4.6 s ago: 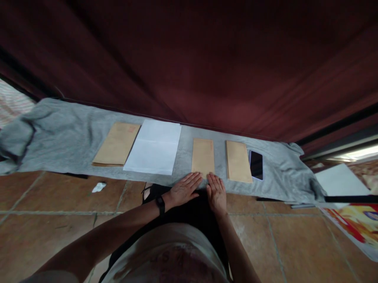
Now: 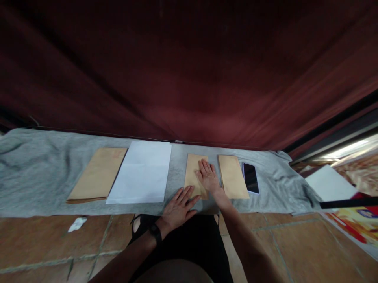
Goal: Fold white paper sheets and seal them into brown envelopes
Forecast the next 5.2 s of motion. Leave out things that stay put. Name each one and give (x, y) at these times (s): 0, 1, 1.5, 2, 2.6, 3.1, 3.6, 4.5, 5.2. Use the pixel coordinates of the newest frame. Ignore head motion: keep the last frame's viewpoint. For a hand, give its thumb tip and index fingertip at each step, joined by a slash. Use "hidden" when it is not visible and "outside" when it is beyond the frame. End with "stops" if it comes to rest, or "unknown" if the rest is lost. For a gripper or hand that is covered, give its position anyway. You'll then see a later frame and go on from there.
left hand: (196, 212)/(200, 197) (196, 213)/(200, 197) (197, 213)/(200, 197) (196, 213)/(197, 196) (190, 212)/(191, 197) (195, 214)/(197, 198) (202, 207)/(203, 194) (199, 209)/(197, 190) (198, 206)/(197, 191)
right hand: (198, 173)/(200, 163) (191, 167)/(188, 159) (193, 183)/(190, 174) (196, 203)/(194, 189) (205, 212)/(204, 197) (196, 215)/(197, 199) (203, 214)/(202, 200) (207, 214)/(207, 199) (211, 201)/(208, 195)

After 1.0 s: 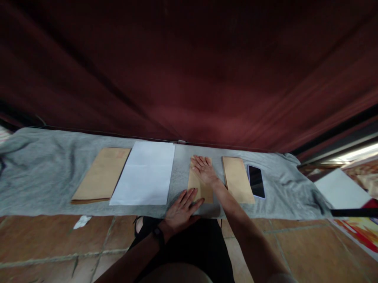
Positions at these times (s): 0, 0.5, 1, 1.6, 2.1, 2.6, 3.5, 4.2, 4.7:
left hand: (199, 217)/(204, 200) (200, 217)/(203, 200) (199, 217)/(200, 199) (193, 215)/(194, 201) (198, 218)/(200, 202) (205, 211)/(206, 197) (202, 213)/(201, 193) (202, 210)/(200, 194) (200, 203)/(201, 193)
right hand: (195, 169)/(192, 161) (197, 186)/(193, 176) (199, 207)/(198, 192) (208, 217)/(208, 201) (199, 219)/(200, 203) (207, 218)/(206, 203) (210, 219)/(210, 203) (215, 205)/(212, 198) (211, 201)/(211, 197)

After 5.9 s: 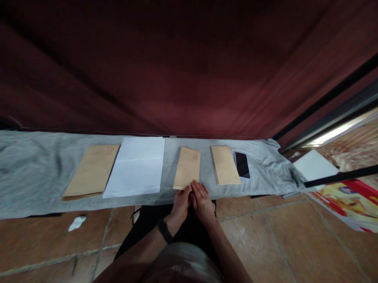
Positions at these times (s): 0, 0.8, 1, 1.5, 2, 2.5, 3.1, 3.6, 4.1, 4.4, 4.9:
brown envelope: (188, 167) (189, 170) (189, 170) (189, 170) (189, 170) (189, 169) (215, 158) (227, 164) stops
left hand: (193, 187)/(192, 188) (190, 201)/(189, 185) (186, 200)/(189, 185) (196, 177)/(199, 167) (185, 173)/(185, 163) (184, 184)/(180, 175) (187, 186)/(186, 184) (188, 188)/(187, 187) (188, 189)/(187, 187) (188, 189)/(188, 188) (161, 187)/(156, 176)
right hand: (194, 196)/(191, 184) (194, 197)/(195, 184) (191, 202)/(191, 187) (192, 202)/(190, 190) (194, 201)/(189, 188) (193, 194)/(192, 181) (219, 181)/(216, 187) (228, 180)/(228, 186) (225, 177)/(220, 184) (224, 177)/(221, 185) (219, 184)/(216, 187)

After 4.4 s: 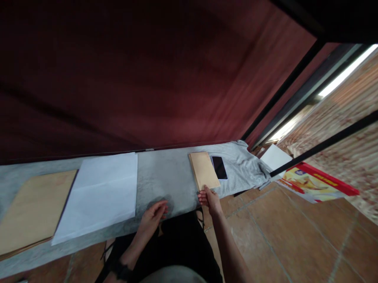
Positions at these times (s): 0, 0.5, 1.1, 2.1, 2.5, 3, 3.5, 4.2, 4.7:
white paper sheet: (100, 193) (100, 193) (99, 193) (167, 187) (165, 185) stops
left hand: (166, 206)/(167, 204) (135, 211)/(128, 199) (105, 226)/(114, 211) (157, 223)/(167, 208) (158, 220)/(166, 204) (159, 216)/(166, 203) (167, 198)/(164, 186) (165, 185)/(164, 173) (151, 173)/(146, 165)
right hand: (203, 184)/(201, 192) (199, 192)/(197, 196) (180, 199)/(180, 200) (186, 193)/(185, 192) (181, 194)/(181, 184) (174, 193)/(172, 184) (172, 191)/(171, 180) (171, 183)/(172, 173) (179, 168)/(183, 162)

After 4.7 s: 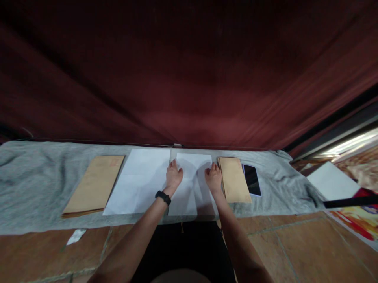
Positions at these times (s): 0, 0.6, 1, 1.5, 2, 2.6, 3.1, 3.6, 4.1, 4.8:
white paper sheet: (193, 182) (198, 155) (196, 179) (193, 192) (194, 191) (194, 191) (194, 192) stops
left hand: (181, 170)/(177, 161) (180, 145)/(177, 142) (173, 190)/(175, 189) (162, 213)/(179, 207) (205, 201)/(209, 191) (186, 180)/(185, 170) (180, 232)/(189, 211) (163, 225)/(180, 216) (156, 225)/(176, 213) (157, 225)/(176, 212)
right hand: (208, 170)/(212, 164) (223, 152)/(223, 152) (221, 192)/(218, 193) (214, 220)/(206, 207) (212, 221)/(205, 208) (215, 221)/(206, 206) (215, 221)/(206, 208) (214, 223)/(206, 211) (219, 222)/(208, 211) (218, 222)/(209, 210)

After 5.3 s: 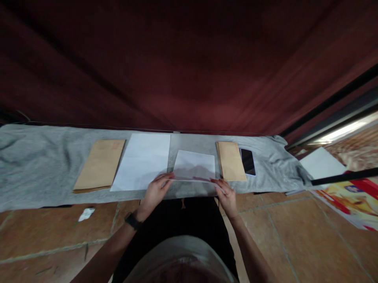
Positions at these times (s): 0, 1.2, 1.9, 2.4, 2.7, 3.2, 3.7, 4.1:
white paper sheet: (194, 171) (196, 163) (192, 171) (192, 166) (191, 165) (191, 162) stops
left hand: (168, 182)/(174, 178) (174, 170)/(173, 170) (173, 189)/(181, 179) (173, 176)/(174, 180) (175, 169)/(171, 176) (176, 165)/(172, 168) (175, 161)/(171, 161) (191, 166)/(192, 159)
right hand: (216, 187)/(211, 182) (215, 172)/(213, 170) (212, 185)/(207, 181) (211, 179)/(210, 182) (211, 174)/(210, 177) (210, 169)/(211, 172) (209, 165)/(211, 168) (209, 164)/(211, 166)

